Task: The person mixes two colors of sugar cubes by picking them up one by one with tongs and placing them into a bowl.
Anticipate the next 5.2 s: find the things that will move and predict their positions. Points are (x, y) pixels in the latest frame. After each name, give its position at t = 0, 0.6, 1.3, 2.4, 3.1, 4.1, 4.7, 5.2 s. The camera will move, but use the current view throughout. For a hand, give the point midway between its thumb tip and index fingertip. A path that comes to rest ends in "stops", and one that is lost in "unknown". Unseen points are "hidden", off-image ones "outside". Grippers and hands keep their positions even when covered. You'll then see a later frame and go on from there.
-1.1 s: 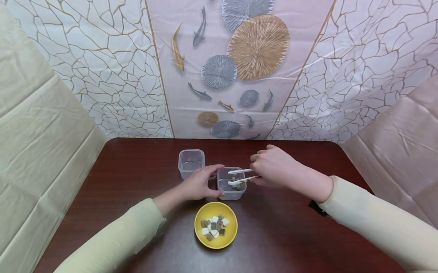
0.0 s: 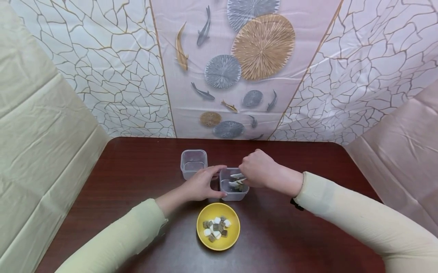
white-tipped tongs: (239, 180) (238, 177) (237, 180) (238, 181) (236, 180) (239, 207) (238, 210) (249, 179)
brown sugar cube: hidden hidden hidden hidden (225, 183) (223, 211) (223, 226) (223, 226)
right hand: (252, 177) (252, 177) (250, 178) (250, 178) (253, 178) (257, 206) (257, 208) (268, 182)

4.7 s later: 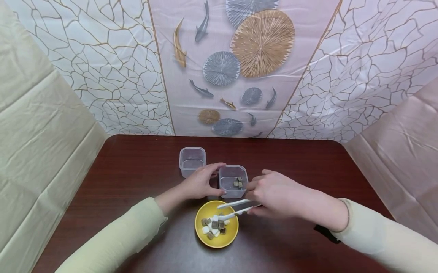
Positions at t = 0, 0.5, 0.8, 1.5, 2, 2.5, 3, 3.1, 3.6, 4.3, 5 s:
white-tipped tongs: (237, 209) (248, 177) (244, 175) (239, 180) (238, 180) (242, 175) (241, 190) (238, 196) (225, 217) (239, 196) (247, 173)
brown sugar cube: hidden hidden hidden hidden hidden (229, 178) (225, 194) (223, 199) (210, 224) (208, 230) (208, 230)
right hand: (255, 207) (267, 180) (261, 175) (253, 176) (252, 175) (260, 177) (260, 191) (257, 195) (245, 214) (257, 197) (264, 175)

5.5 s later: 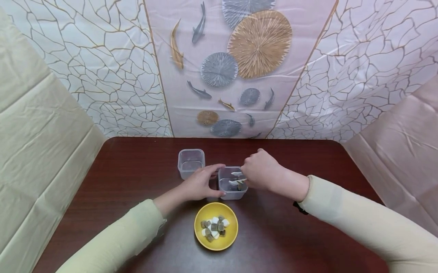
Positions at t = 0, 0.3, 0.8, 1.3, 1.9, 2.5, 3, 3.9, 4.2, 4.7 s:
white-tipped tongs: (239, 178) (237, 180) (236, 182) (237, 179) (232, 179) (235, 180) (233, 180) (243, 182) (236, 199) (228, 213)
brown sugar cube: hidden hidden hidden hidden hidden hidden (227, 183) (228, 183) (221, 200) (214, 217)
right hand: (254, 177) (252, 176) (249, 181) (250, 177) (247, 177) (247, 176) (247, 177) (262, 185) (255, 198) (248, 211)

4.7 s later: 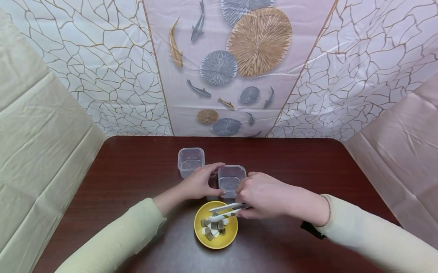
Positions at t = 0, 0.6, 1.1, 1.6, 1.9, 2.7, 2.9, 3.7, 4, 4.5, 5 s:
white-tipped tongs: (227, 212) (243, 184) (247, 173) (239, 179) (239, 181) (234, 179) (233, 177) (245, 190) (243, 207) (241, 207) (248, 195)
brown sugar cube: hidden hidden (240, 186) hidden hidden (230, 182) (226, 181) (230, 193) (228, 212) (225, 214) (225, 214)
right hand: (247, 210) (264, 187) (264, 174) (253, 172) (249, 173) (247, 173) (248, 173) (268, 190) (262, 206) (257, 206) (266, 198)

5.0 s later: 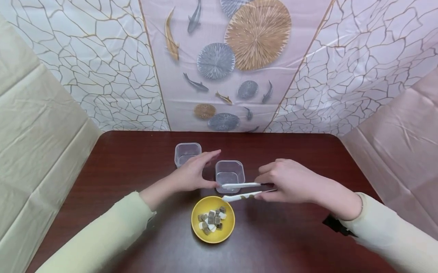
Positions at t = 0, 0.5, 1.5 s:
white-tipped tongs: (245, 190) (263, 170) (270, 170)
left hand: (224, 167) (205, 160) (146, 172)
right hand: (264, 194) (274, 178) (283, 179)

